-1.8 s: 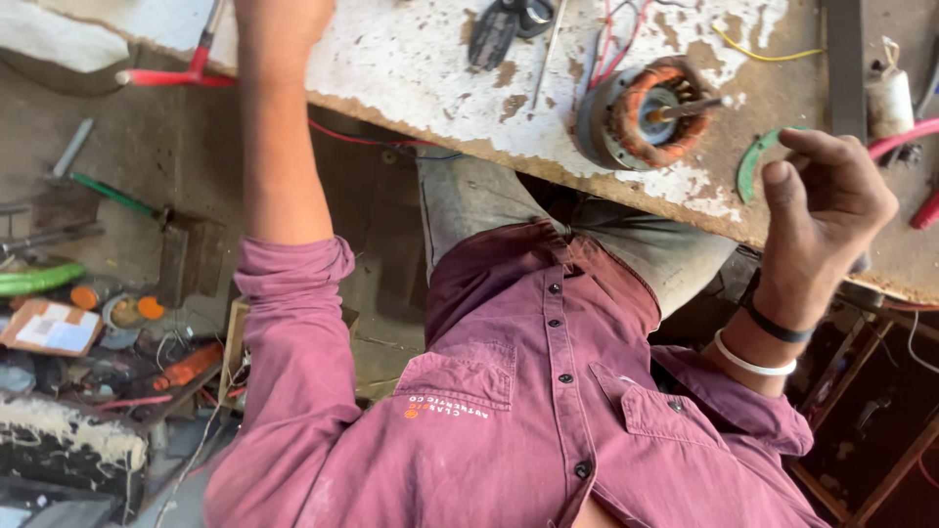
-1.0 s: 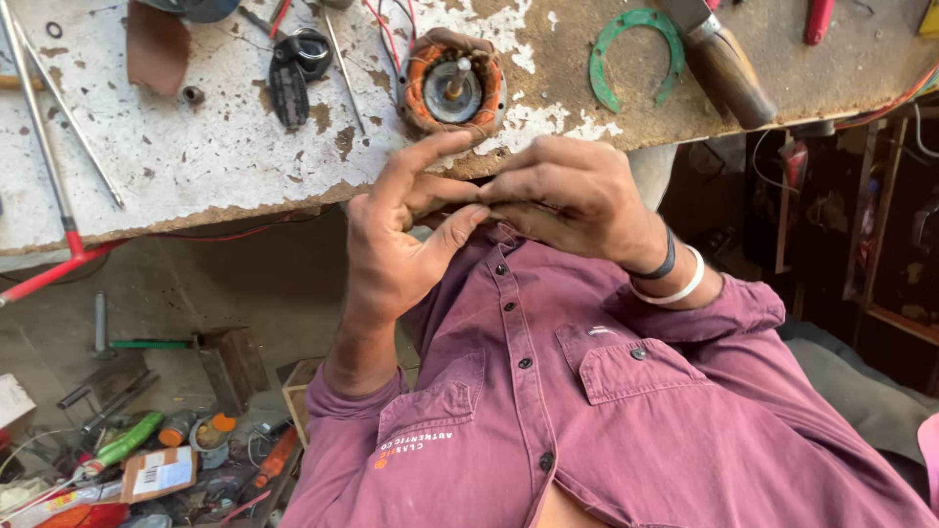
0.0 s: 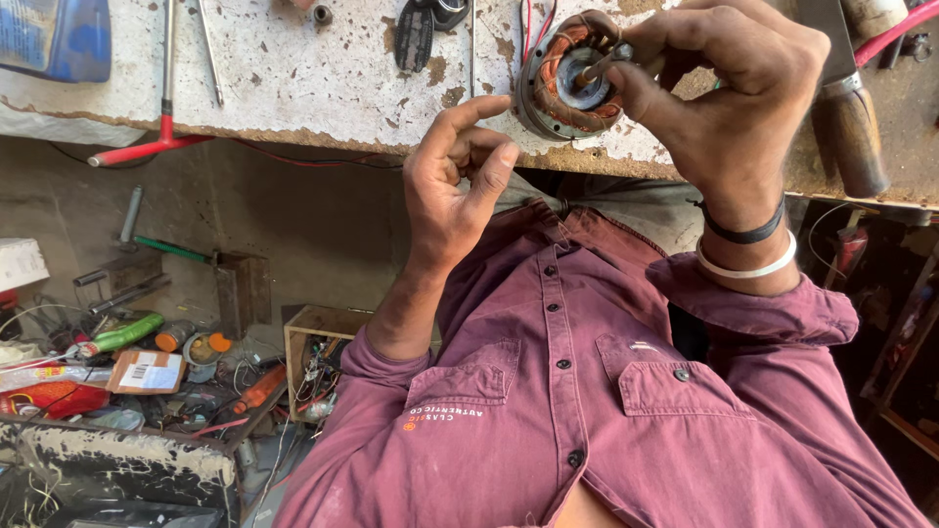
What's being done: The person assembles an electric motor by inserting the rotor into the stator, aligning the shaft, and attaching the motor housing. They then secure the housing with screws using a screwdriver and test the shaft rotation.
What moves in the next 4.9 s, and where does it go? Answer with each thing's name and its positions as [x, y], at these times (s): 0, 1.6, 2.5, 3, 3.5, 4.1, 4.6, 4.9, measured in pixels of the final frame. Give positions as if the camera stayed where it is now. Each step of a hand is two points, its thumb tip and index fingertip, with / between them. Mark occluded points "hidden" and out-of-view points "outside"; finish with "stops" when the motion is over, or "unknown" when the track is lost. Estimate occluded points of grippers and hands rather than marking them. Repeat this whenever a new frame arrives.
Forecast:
motor stator with copper windings and shaft: [572, 79] [605, 64] [609, 65] [605, 66] [582, 74] [570, 96] [560, 95] [558, 97]
left hand: [512, 149]/[499, 104] [300, 29]/[301, 78] unknown
right hand: [623, 60]/[637, 42] [695, 56]/[720, 28] [695, 60]/[718, 21] [691, 53]/[707, 21] [640, 57]/[657, 23] [571, 82]/[603, 67] [566, 77]/[598, 60] [558, 80]/[587, 62]

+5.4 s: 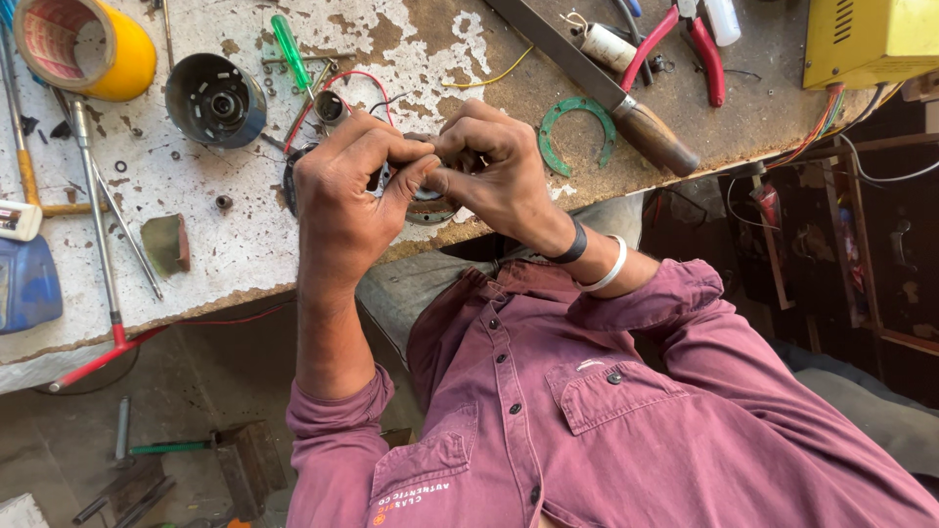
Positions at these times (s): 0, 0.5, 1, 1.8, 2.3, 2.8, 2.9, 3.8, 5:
motor stator with copper windings and shaft: [424, 194] [431, 188] [431, 185] [433, 186] [436, 186] [442, 180] [439, 179] [448, 179] [439, 175]
left hand: [437, 159]/[420, 148] [431, 149]/[416, 131] [429, 160]/[415, 143] [435, 160]/[424, 152] [428, 159]/[421, 155] [414, 159]/[409, 149] [414, 159]/[410, 147] [461, 153]/[450, 130] [435, 161]/[429, 146]
right hand: [423, 175]/[438, 156] [433, 169]/[439, 131] [438, 156]/[437, 135] [451, 157]/[445, 148] [454, 156]/[459, 150] [459, 167]/[472, 148] [450, 164]/[461, 140] [454, 160]/[468, 142] [480, 109]/[474, 112]

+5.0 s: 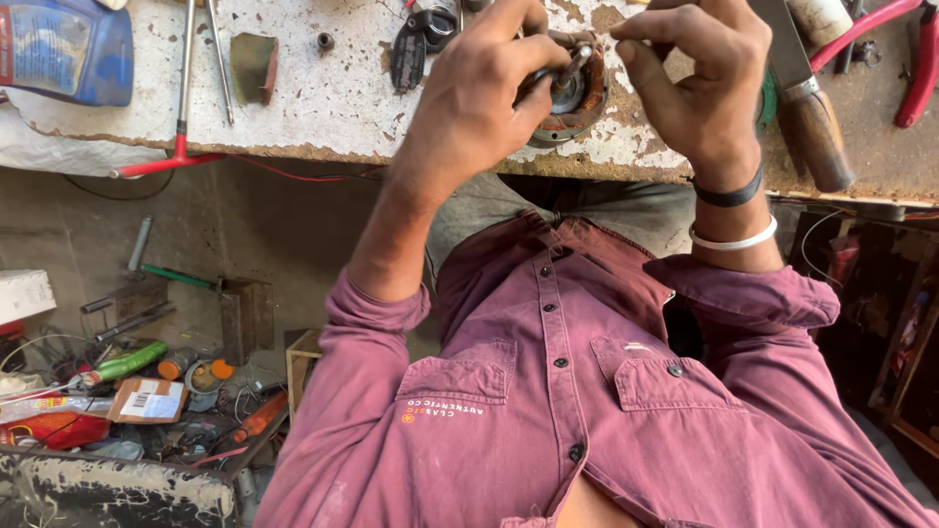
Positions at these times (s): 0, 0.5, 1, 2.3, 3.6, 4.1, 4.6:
short metal sleeve: [537, 82] [550, 70] [561, 59] outside [267, 78] [222, 103] [242, 93]
left hand: [556, 79]/[558, 59] [537, 56]/[549, 45] [541, 50]/[576, 25] outside [261, 44]/[254, 40] [216, 52]/[210, 50] [232, 37]/[226, 40]
right hand: [632, 36]/[627, 36] [666, 53]/[670, 54] [608, 73]/[599, 51] unknown

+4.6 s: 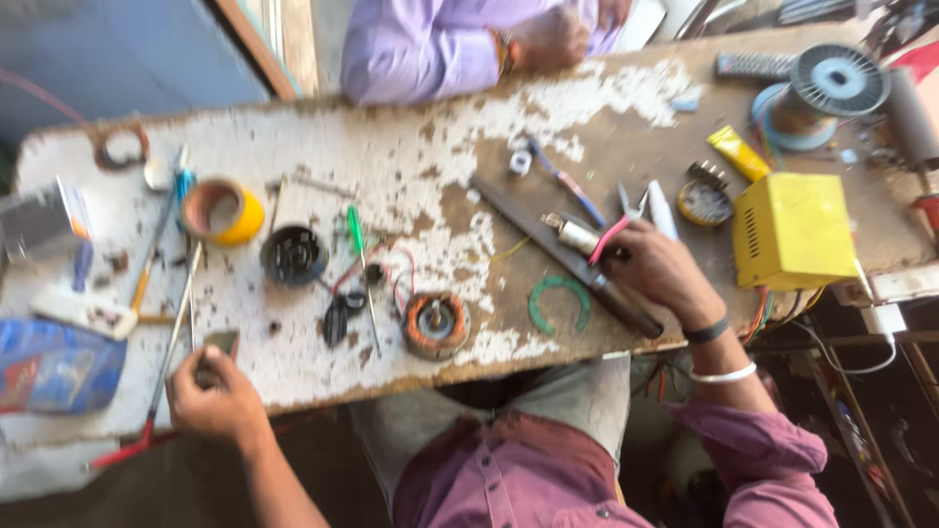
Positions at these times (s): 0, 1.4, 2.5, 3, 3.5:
motor stator with copper windings and shaft: [436, 323] [416, 331] [435, 323] [428, 331] [417, 330]
short metal sleeve: [207, 375] [187, 375] [202, 380] [194, 383] [188, 382]
left hand: [204, 337]/[200, 339] [167, 303]/[166, 317] [190, 329]/[187, 334] [183, 335]/[177, 343] [179, 337]/[174, 338]
right hand: [603, 265]/[598, 251] [397, 311]/[393, 296] [433, 313]/[439, 292] [423, 321]/[417, 299] [410, 328]/[404, 303]

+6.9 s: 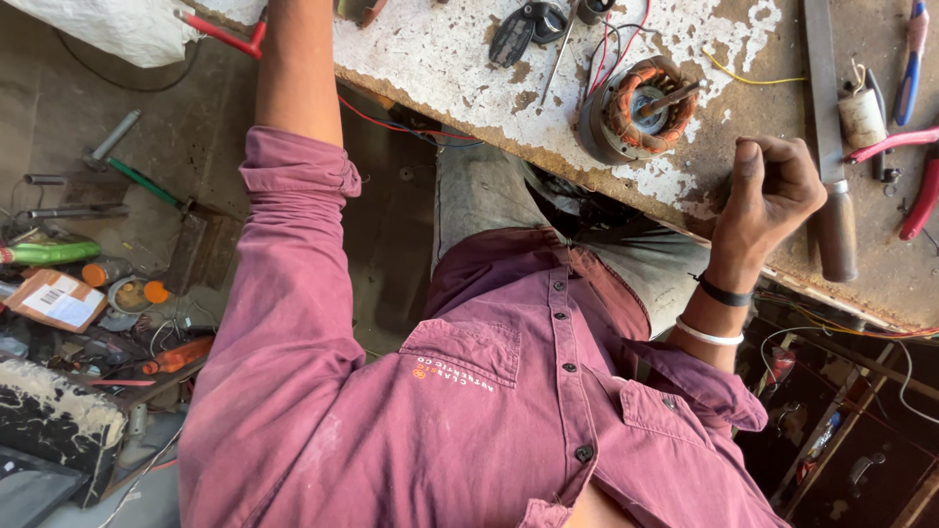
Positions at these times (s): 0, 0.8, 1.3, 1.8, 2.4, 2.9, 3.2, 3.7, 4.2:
motor stator with copper windings and shaft: [640, 113] [640, 113] [640, 113] [640, 113] [635, 115] [636, 117] [621, 116] [608, 114] [608, 134]
small dark washer: hidden hidden [622, 174] [674, 92] hidden hidden hidden hidden hidden
right hand: [750, 133]/[743, 146] [739, 140]/[735, 150] [614, 198]/[635, 171] [677, 106]/[699, 93] [660, 112]/[677, 88] [657, 112]/[677, 94] [634, 117]/[662, 98] [607, 106]/[651, 93] [605, 110]/[643, 106]

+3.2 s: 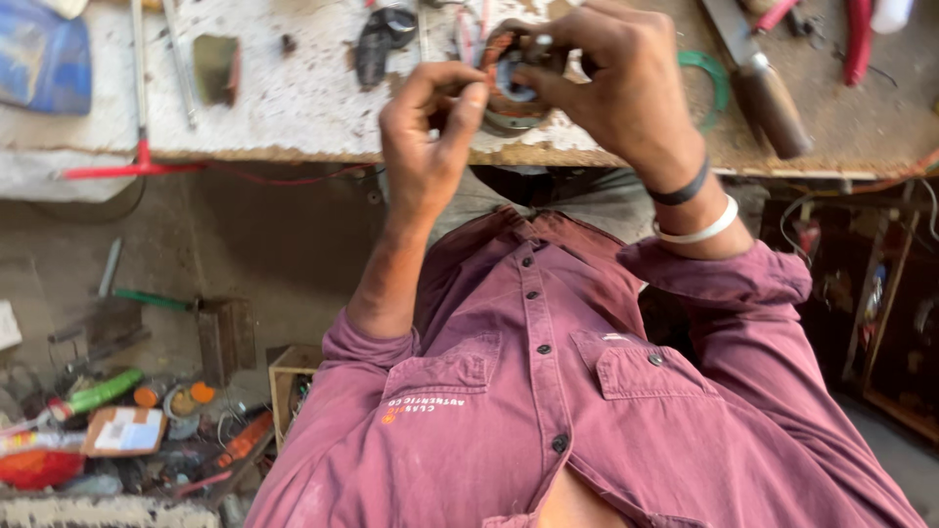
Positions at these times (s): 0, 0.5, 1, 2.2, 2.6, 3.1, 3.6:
motor stator with copper windings and shaft: [514, 81] [498, 85] [510, 102] hidden [521, 100] [528, 100] [521, 83]
left hand: [480, 89]/[479, 80] [459, 88]/[452, 77] [542, 60]/[535, 36] [541, 49]/[537, 45] [545, 50]/[543, 41] [558, 47]/[561, 35] [558, 136]/[482, 11]
right hand: [529, 75]/[545, 46] [496, 77]/[531, 47] [499, 80]/[533, 60] unknown

